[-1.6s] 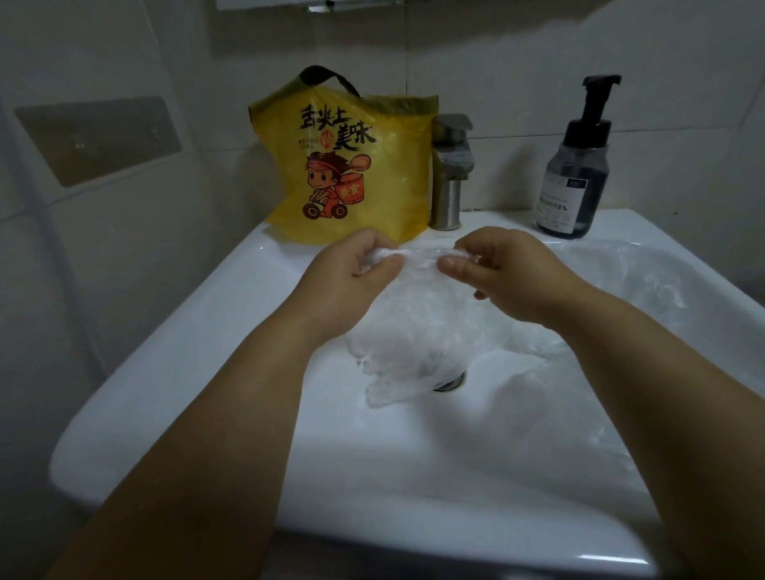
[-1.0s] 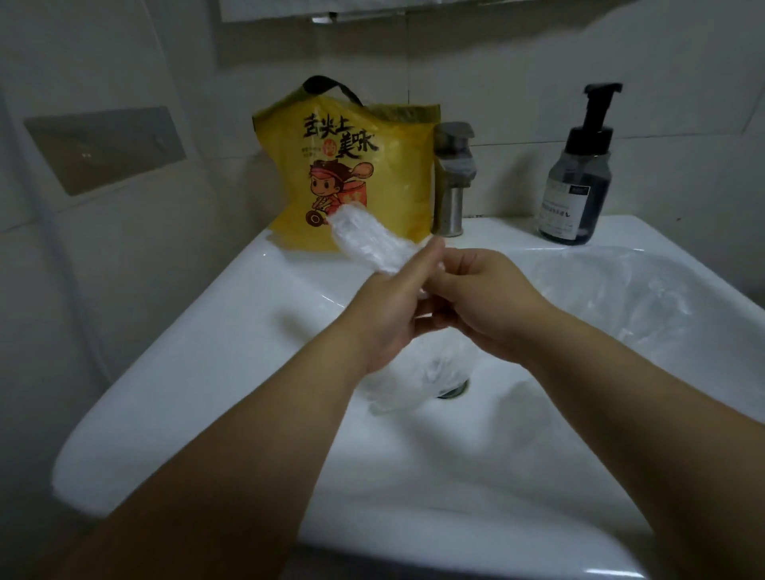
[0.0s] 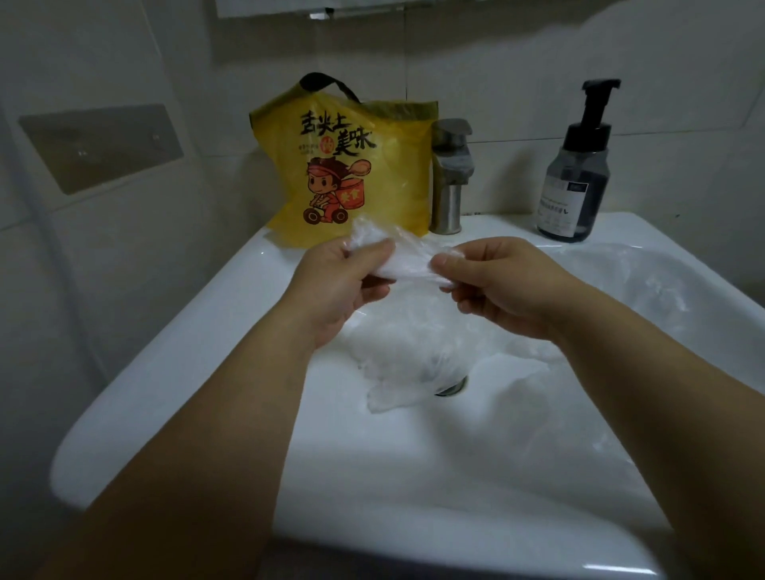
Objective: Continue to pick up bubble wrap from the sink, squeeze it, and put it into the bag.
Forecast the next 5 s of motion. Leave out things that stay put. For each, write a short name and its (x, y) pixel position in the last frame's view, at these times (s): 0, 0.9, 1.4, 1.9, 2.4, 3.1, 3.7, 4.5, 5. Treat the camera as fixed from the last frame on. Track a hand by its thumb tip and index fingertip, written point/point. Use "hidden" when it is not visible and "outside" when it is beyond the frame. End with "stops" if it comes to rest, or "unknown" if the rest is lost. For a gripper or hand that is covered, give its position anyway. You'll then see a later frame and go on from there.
clear plastic wrap piece: (404, 254) (425, 265) (421, 271) (425, 254) (408, 252) (425, 261) (427, 255) (417, 262) (355, 246)
left hand: (394, 243)/(399, 249) (402, 257)/(386, 265) (389, 275)/(397, 261) (389, 256)/(397, 245) (397, 257)/(397, 254) (392, 266)/(407, 255) (380, 262)/(406, 252) (393, 248)/(395, 258) (417, 225)/(465, 256)
right hand: (428, 260)/(421, 271) (456, 262)/(443, 255) (457, 267)/(442, 261) (466, 250)/(452, 244) (445, 253)/(437, 240) (452, 251)/(438, 243) (460, 235)/(443, 252) (442, 270)/(441, 289) (396, 269)/(400, 298)

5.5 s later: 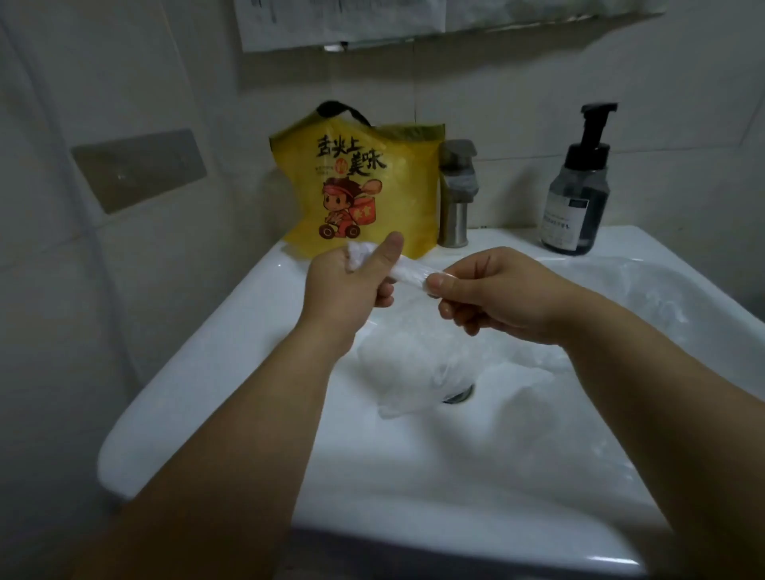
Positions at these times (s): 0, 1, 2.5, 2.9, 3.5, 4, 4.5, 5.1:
clear plastic wrap piece: (404, 269) (374, 72) hidden hidden hidden hidden hidden hidden
clear plastic wrap piece: (416, 366) (416, 366) (416, 366) (416, 366) (414, 352) (421, 332) (403, 361) (392, 350)
left hand: (396, 230)/(396, 258) (337, 61)/(315, 48) (375, 227)/(372, 210) (435, 387)/(449, 378) (412, 314)/(419, 320) (406, 305)/(403, 298) (421, 321)/(427, 310) (428, 322)/(414, 325)
right hand: (423, 279)/(421, 301) (409, 64)/(405, 70) (441, 195)/(422, 194) (460, 341)/(450, 337) (426, 359)/(437, 368) (461, 308)/(473, 299) (429, 339)/(419, 293) (436, 305)/(438, 296)

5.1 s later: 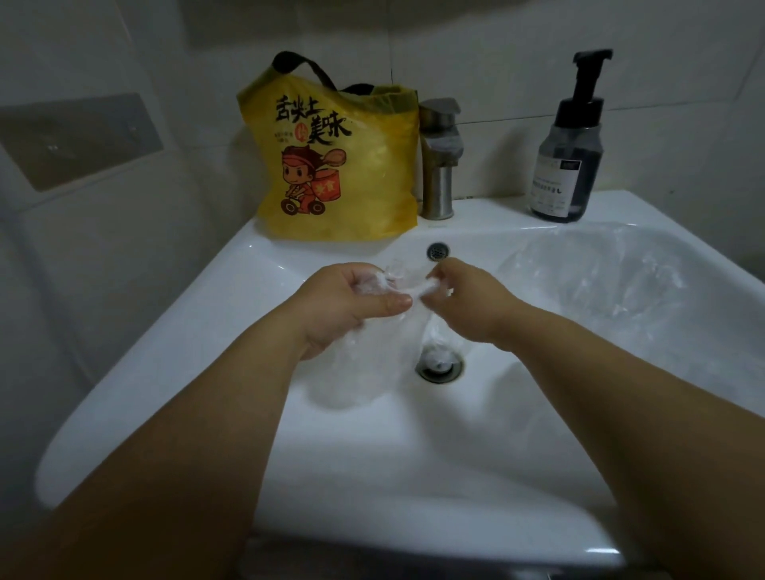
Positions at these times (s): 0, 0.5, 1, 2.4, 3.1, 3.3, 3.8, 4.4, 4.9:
clear plastic wrap piece: (377, 332) (411, 300) (409, 293) (382, 266) (401, 271) (394, 288) (392, 253) (395, 291) (377, 253)
left hand: (413, 300)/(398, 303) (372, 258)/(366, 269) (380, 253)/(373, 261) (329, 209)/(347, 222) (355, 254)/(349, 229) (350, 262)/(338, 260) (336, 221)/(329, 239) (377, 242)/(370, 249) (360, 254)/(358, 229)
right hand: (422, 281)/(423, 272) (459, 258)/(445, 237) (455, 223)/(441, 227) (447, 229)/(449, 241) (454, 266)/(463, 231) (451, 266)/(457, 268) (465, 223)/(457, 222) (408, 314)/(424, 280) (416, 286)/(427, 294)

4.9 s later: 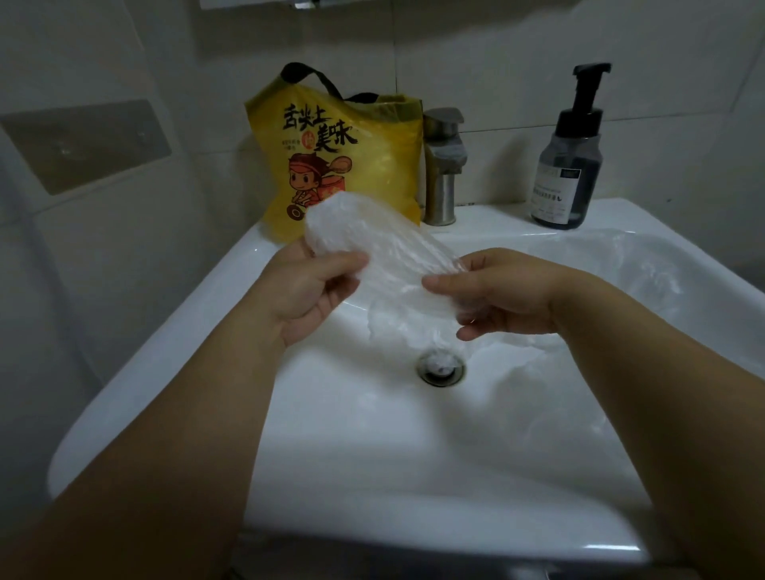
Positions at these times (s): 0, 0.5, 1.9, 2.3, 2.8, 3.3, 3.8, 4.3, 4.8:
clear plastic wrap piece: (385, 257) (360, 254) (390, 260) (395, 263) (395, 259) (409, 270) (408, 281) (402, 264) (399, 248)
left hand: (365, 258)/(364, 234) (434, 268)/(437, 291) (372, 290)/(386, 245) (382, 258)/(399, 240) (380, 244)/(383, 245) (379, 273)/(396, 256) (360, 248)/(381, 269) (393, 284)/(391, 261) (379, 247)/(380, 261)
right hand: (422, 289)/(431, 297) (392, 302)/(406, 305) (384, 271)/(406, 294) (396, 273)/(402, 254) (405, 262)/(397, 255) (436, 259)/(428, 252) (440, 202)/(431, 256) (419, 281)/(418, 248) (420, 244)/(425, 257)

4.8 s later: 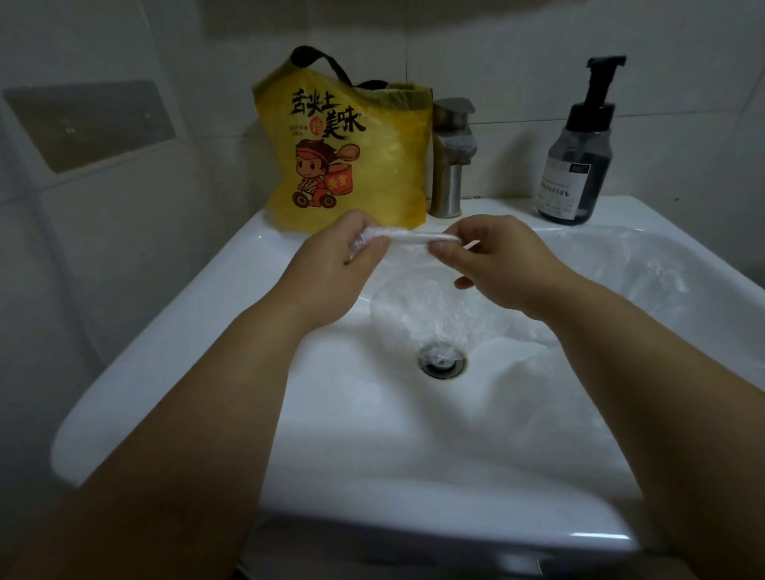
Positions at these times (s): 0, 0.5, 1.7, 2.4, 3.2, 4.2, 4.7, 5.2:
clear plastic wrap piece: (406, 238) (388, 212) (411, 244) (412, 253) (355, 235) (367, 119) (372, 20) (372, 47)
left hand: (387, 236)/(386, 250) (392, 178)/(403, 204) (383, 240)/(393, 251) (389, 245)/(392, 249) (430, 225)/(447, 264) (324, 87)/(332, 91) outside (311, 49)/(326, 44)
right hand: (428, 234)/(432, 248) (414, 233)/(411, 256) (438, 242)/(433, 244) (448, 246)/(436, 249) (399, 253)/(394, 279) (400, 106)/(398, 123) (414, 3)/(407, 8) (367, 75)/(353, 77)

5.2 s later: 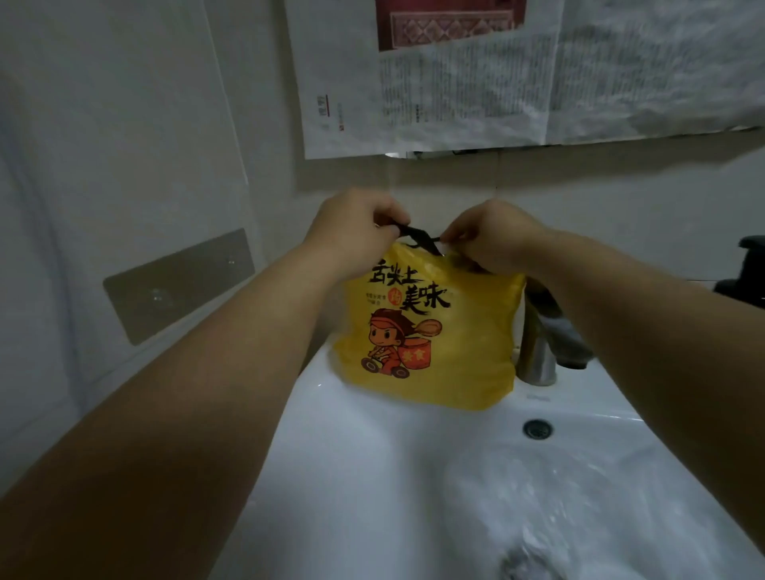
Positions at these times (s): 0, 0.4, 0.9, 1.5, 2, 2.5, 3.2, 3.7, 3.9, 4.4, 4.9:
clear plastic wrap piece: (461, 216) (459, 228) (457, 243) stops
clear plastic wrap piece: (516, 502) (516, 502) (516, 502) (516, 502) (516, 502) (516, 502) (489, 506) (501, 484) (498, 501) (513, 497) (495, 494)
left hand: (397, 223)/(412, 216) (395, 216)/(408, 209) (412, 242)/(423, 258) (508, 566)/(491, 514) outside/(494, 577) outside/(515, 572) (506, 478)/(486, 439) (485, 442)/(484, 461) (493, 446)/(509, 457) (498, 425)/(514, 446) (530, 468)/(537, 471)
right hand: (453, 238)/(436, 237) (437, 234)/(427, 236) (489, 237)/(473, 229) (596, 575)/(604, 461) outside outside/(578, 540) (539, 479)/(538, 485) (566, 438)/(573, 455) (481, 541)/(483, 493) (524, 454)/(521, 476) (529, 434)/(501, 445)

